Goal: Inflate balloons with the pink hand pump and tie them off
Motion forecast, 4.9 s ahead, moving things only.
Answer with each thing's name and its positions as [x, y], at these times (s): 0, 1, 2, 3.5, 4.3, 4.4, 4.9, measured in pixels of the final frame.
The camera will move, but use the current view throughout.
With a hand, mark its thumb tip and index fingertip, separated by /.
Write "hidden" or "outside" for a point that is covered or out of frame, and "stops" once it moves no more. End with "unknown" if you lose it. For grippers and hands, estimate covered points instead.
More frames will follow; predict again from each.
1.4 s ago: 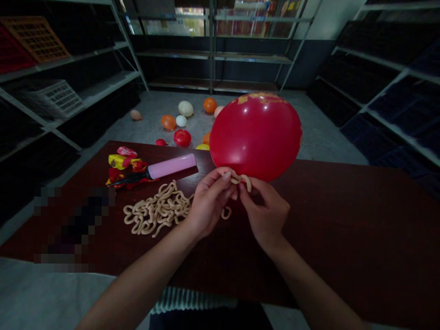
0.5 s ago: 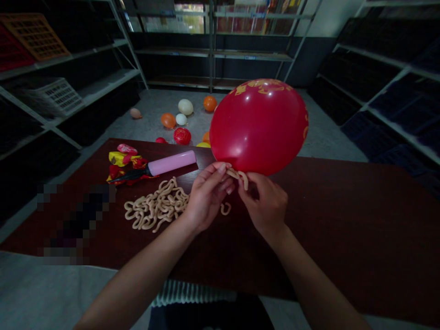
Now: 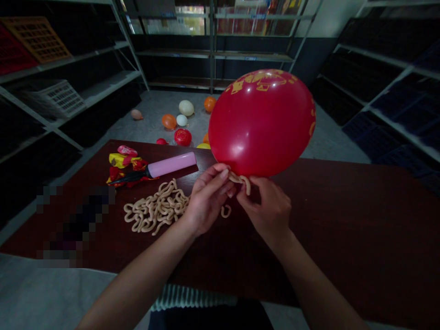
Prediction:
red balloon with gold print: [262, 123] [281, 120] [255, 120] [298, 53] outside stops
left hand: [230, 172]/[230, 170] [229, 197]/[228, 176] [230, 176]/[225, 179] [210, 119]/[196, 121] [209, 84]/[198, 68] [192, 100]/[183, 84] [134, 182]/[138, 169]
right hand: [246, 185]/[244, 182] [247, 186]/[237, 178] [234, 183]/[228, 178] [236, 187]/[231, 181] [236, 189]/[228, 188] [234, 190]/[227, 188] [221, 192]/[215, 188]

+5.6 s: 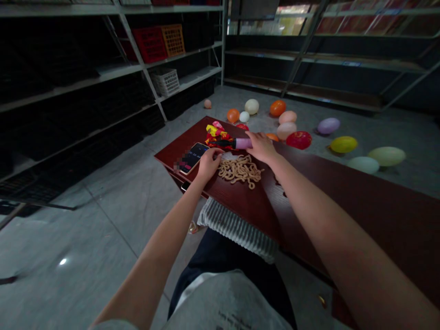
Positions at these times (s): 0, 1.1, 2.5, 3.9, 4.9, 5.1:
pink hand pump: [241, 143] [310, 174] [311, 173] [301, 182] stops
left hand: [220, 155]/[223, 153] [225, 149]/[221, 150] [269, 136]/[271, 131] [272, 134]/[270, 131] [277, 135]/[280, 135] [280, 137]/[284, 139]
right hand: [248, 147]/[246, 132] [312, 167]/[294, 167] [315, 166]/[297, 167] [302, 170]/[282, 177] stops

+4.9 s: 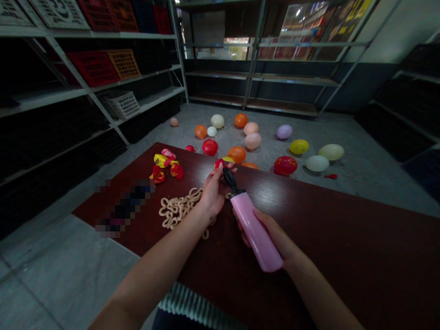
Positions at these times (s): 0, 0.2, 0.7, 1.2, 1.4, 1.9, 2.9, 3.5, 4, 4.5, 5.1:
pink hand pump: [252, 225] [254, 224] [253, 225] [255, 226] [251, 223] [239, 210] [261, 202] [264, 205] [251, 207] [243, 204] [253, 206]
red balloon with gold print: [219, 164] [225, 164] [218, 166] [216, 163] [212, 165] [192, 166] [158, 172] [174, 173] [190, 177] [177, 172] [167, 169]
left hand: [225, 165]/[228, 165] [228, 166]/[234, 168] [223, 162]/[237, 164] [223, 159]/[239, 164] [219, 154]/[233, 166] [205, 154]/[210, 168] [168, 153]/[180, 173] [191, 164]/[197, 177] [211, 169]/[217, 186] [188, 160]/[199, 178] [175, 154]/[190, 176]
right hand: [251, 208]/[242, 221] [252, 207]/[241, 217] [252, 210]/[242, 225] [253, 211]/[243, 220] [249, 220]/[240, 215] [243, 226]/[243, 197] [271, 211]/[273, 198] [273, 215]/[272, 198] [258, 218]/[260, 200] [250, 213]/[254, 196] [258, 215]/[262, 198]

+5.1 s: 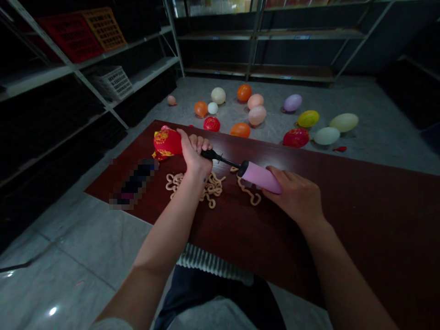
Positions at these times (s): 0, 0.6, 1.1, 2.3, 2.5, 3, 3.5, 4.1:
pink hand pump: [258, 176] [255, 176] [255, 172] [252, 177] [250, 175] [255, 172] [272, 172] [250, 175]
red balloon with gold print: [168, 142] [188, 149] [160, 146] [181, 144] [177, 142] [150, 142] [139, 142] [171, 140]
left hand: [174, 126]/[193, 149] [198, 134]/[212, 156] [169, 130]/[189, 148] [202, 131]/[211, 158] [197, 130]/[208, 155] [175, 130]/[182, 145] [167, 126]/[178, 145] [200, 130]/[207, 156]
right hand: [263, 185]/[268, 169] [260, 185]/[266, 169] [262, 180]/[269, 164] [253, 189]/[262, 170] [251, 188]/[261, 171] [261, 180]/[269, 165] [270, 180]/[283, 167] [250, 188]/[263, 174]

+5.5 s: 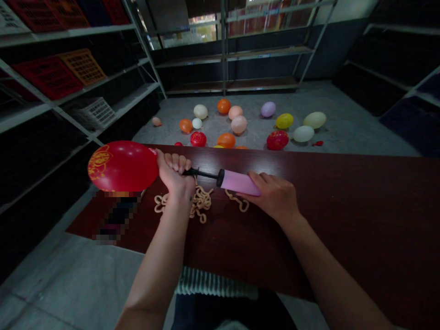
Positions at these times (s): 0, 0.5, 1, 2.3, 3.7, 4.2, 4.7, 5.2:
pink hand pump: [237, 182] [228, 181] [241, 176] [226, 183] [233, 183] [230, 183] [242, 179] [242, 183]
red balloon with gold print: [123, 167] [145, 161] [113, 169] [140, 169] [127, 169] [140, 168] [111, 177] [100, 178]
left hand: [158, 147]/[170, 169] [175, 144]/[182, 167] [146, 151]/[155, 166] [171, 151]/[181, 171] [159, 148]/[183, 171] [171, 145]/[182, 170] [145, 155]/[156, 169] [133, 151]/[158, 169]
right hand: [239, 192]/[249, 174] [234, 192]/[243, 176] [247, 184]/[254, 169] [234, 192]/[241, 176] [237, 193]/[246, 176] [236, 192]/[244, 177] [251, 185]/[254, 170] [247, 189]/[253, 175]

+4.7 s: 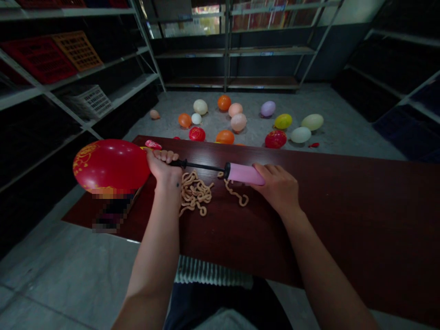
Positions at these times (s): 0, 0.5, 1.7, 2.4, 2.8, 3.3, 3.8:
pink hand pump: [243, 174] [243, 177] [245, 175] [239, 180] [230, 178] [238, 176] [251, 171]
red balloon with gold print: [112, 167] [103, 166] [114, 166] [123, 155] [142, 154] [127, 158] [114, 166]
left hand: [146, 146]/[158, 160] [136, 140]/[161, 161] [152, 147]/[161, 161] [160, 139]/[179, 162] [176, 140]/[189, 164] [167, 146]/[172, 161] [151, 146]/[162, 161]
right hand: [250, 180]/[255, 166] [246, 185]/[253, 171] [252, 181]/[257, 167] [241, 190]/[249, 175] [236, 188]/[245, 174] [244, 183]/[252, 169] [262, 175]/[267, 163]

